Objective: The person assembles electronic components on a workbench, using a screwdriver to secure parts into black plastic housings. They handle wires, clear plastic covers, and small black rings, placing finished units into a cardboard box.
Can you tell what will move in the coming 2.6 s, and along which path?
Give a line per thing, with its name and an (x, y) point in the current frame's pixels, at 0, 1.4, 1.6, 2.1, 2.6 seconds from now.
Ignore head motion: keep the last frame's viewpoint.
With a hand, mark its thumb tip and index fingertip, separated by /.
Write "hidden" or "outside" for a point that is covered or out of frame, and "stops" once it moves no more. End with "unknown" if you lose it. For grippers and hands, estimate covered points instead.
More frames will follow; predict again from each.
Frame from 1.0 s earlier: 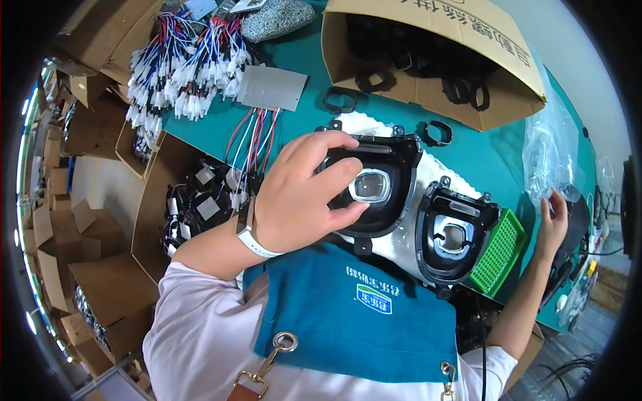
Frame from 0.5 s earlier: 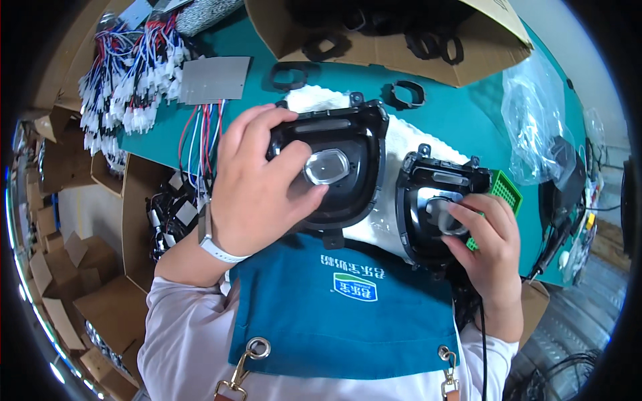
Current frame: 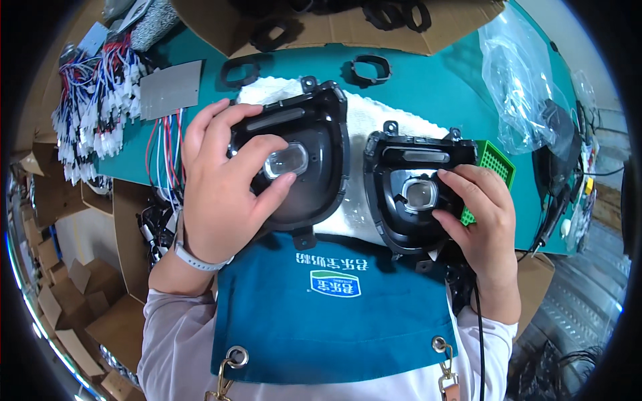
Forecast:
clear plastic lens: (286, 160) (270, 169) stops
left hand: (273, 177)/(271, 145) (266, 185)/(267, 156) (271, 193)/(278, 158) (372, 293)/(409, 237) (379, 275)/(419, 223)
right hand: (440, 214)/(444, 174) (568, 353)/(546, 354) (565, 362)/(547, 359) (545, 368)/(548, 349) (539, 361)/(532, 348)

